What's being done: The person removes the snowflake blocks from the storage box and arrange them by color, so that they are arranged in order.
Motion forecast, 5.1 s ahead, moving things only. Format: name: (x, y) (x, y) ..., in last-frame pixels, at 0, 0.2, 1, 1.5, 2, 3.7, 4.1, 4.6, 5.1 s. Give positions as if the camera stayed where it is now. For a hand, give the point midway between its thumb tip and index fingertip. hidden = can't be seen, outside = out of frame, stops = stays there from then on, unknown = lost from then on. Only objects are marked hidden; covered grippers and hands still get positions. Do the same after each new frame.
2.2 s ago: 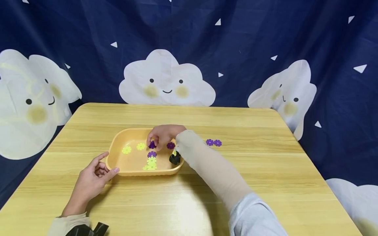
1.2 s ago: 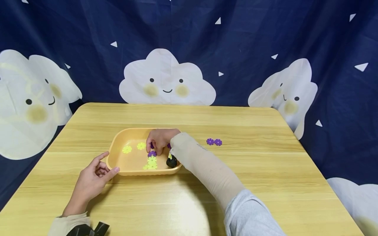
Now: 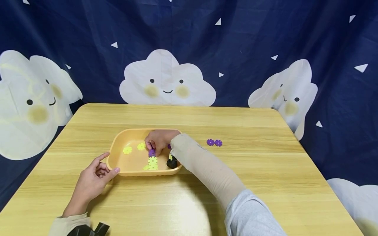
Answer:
purple snowflake block: (152, 153) (152, 152) (154, 145) (162, 138) (174, 132) (219, 136) (224, 139) (226, 140) (226, 142)
right hand: (152, 154) (152, 152) (152, 147) (159, 139) (173, 133) (219, 138) (223, 140) (225, 142) (225, 143)

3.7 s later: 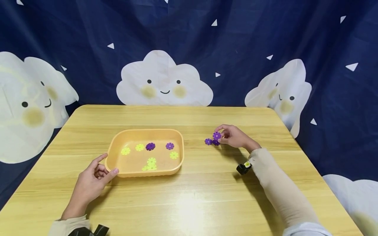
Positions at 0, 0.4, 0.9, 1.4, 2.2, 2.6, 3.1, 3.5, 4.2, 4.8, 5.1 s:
purple snowflake block: (217, 136) (222, 138) (224, 139) (223, 141) stops
right hand: (216, 137) (221, 139) (223, 141) (222, 142) (223, 143) (223, 144) (221, 142) (214, 139) (199, 138) (182, 135) (175, 133)

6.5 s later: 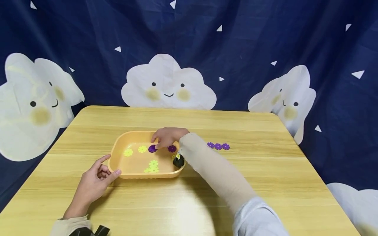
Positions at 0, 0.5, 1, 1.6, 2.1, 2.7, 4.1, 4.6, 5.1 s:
purple snowflake block: (152, 149) (153, 149) (154, 153) (154, 153) (154, 151) (162, 143) (201, 135) (213, 137) (223, 138)
right hand: (151, 146) (151, 152) (153, 155) (154, 154) (152, 153) (157, 145) (199, 136) (211, 137) (222, 139)

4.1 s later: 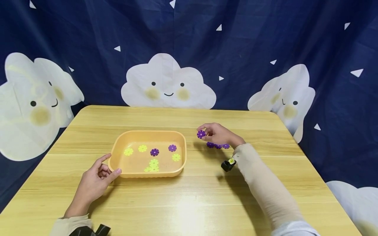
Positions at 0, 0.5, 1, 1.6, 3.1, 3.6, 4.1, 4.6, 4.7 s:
purple snowflake block: (201, 134) (213, 136) (223, 137) (233, 141) (233, 144) stops
right hand: (199, 135) (211, 137) (222, 138) (232, 142) (232, 147) (231, 146) (225, 140) (209, 137) (208, 136)

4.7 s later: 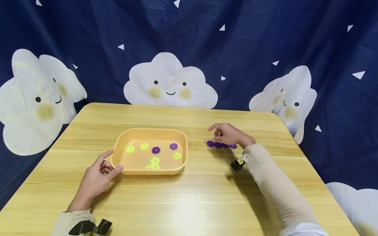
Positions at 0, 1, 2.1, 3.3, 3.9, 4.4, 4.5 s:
right hand: (209, 135) (179, 136) (157, 148) (155, 154) (156, 153) (154, 150) (153, 148)

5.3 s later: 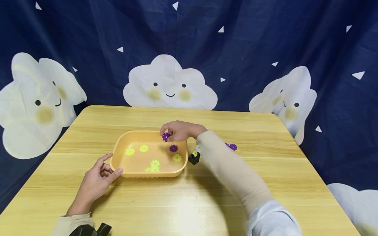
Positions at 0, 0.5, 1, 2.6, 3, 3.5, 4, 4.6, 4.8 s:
purple snowflake block: (167, 137) (180, 133) (197, 133) (239, 142) (241, 144) (241, 146) stops
right hand: (163, 138) (177, 134) (195, 135) (239, 144) (241, 146) (241, 148) (240, 149) (239, 146) (236, 142)

